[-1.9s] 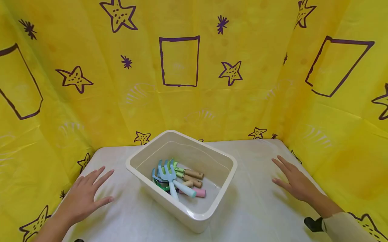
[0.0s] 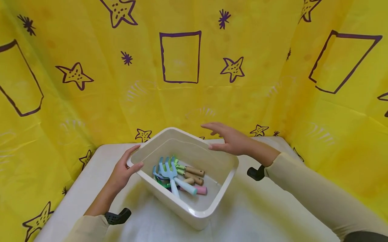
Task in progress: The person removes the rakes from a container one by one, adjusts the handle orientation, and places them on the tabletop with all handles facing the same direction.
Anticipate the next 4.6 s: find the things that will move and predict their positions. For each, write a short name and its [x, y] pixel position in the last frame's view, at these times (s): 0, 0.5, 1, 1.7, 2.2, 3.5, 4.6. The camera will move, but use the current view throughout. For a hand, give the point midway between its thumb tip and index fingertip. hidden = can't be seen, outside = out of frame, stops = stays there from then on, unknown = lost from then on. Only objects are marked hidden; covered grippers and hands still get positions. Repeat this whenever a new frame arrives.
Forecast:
light blue plastic rake: [172, 179] [172, 179] [172, 179] [172, 179] [169, 178] [179, 152] [211, 126]
right hand: [203, 138] [183, 136] [163, 151] [159, 178] [161, 194] [175, 155] [210, 132]

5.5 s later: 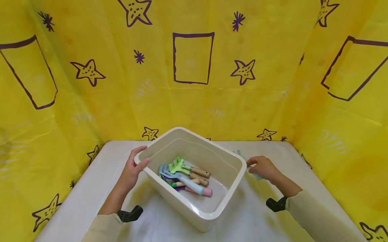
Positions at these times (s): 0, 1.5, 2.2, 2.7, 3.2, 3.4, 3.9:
light blue plastic rake: [249, 166] [248, 166] [244, 157] stops
right hand: [245, 171] [250, 182] [246, 169] [247, 168] [248, 154] [247, 144] [238, 121]

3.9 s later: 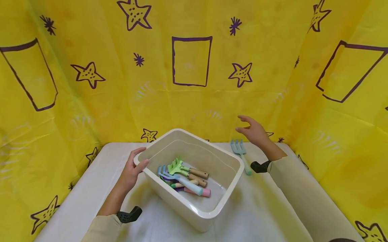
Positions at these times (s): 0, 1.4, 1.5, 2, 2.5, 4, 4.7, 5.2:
light blue plastic rake: [179, 178] [179, 178] [179, 178] [179, 178] [179, 179] [181, 172] [181, 166] [189, 149]
right hand: [236, 122] [172, 143] [170, 151] [176, 176] [176, 185] [183, 171] [187, 166] [197, 155]

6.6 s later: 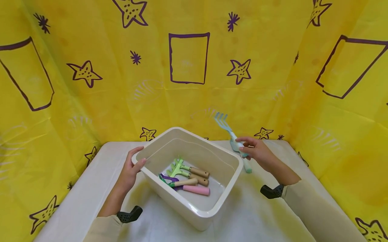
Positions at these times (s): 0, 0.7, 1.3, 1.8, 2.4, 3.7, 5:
light blue plastic rake: [233, 135] [244, 148] [255, 156] [258, 157] [257, 155] stops
right hand: [236, 146] [248, 159] [258, 164] [263, 165] [263, 165] [264, 162] [241, 121]

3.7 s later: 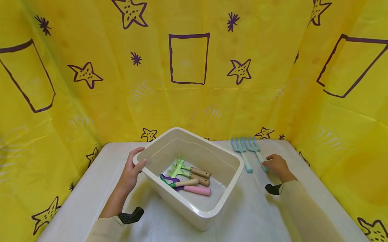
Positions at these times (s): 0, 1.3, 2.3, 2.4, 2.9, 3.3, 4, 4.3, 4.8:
right hand: [265, 162] [241, 121] [190, 129] [186, 133] [174, 158] [176, 168] [179, 182] [180, 185] [179, 181]

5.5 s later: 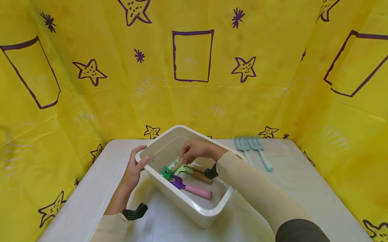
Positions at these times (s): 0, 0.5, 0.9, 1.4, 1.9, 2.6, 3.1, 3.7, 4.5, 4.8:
dark green rake with wooden handle: [175, 169] [174, 160] [180, 146] [194, 132] [215, 119] [243, 127] [258, 138] [277, 146] [280, 153] [277, 153]
right hand: [179, 162] [179, 146] [186, 130] [203, 115] [228, 104] [257, 119] [271, 134] [289, 145] [289, 159] [286, 162]

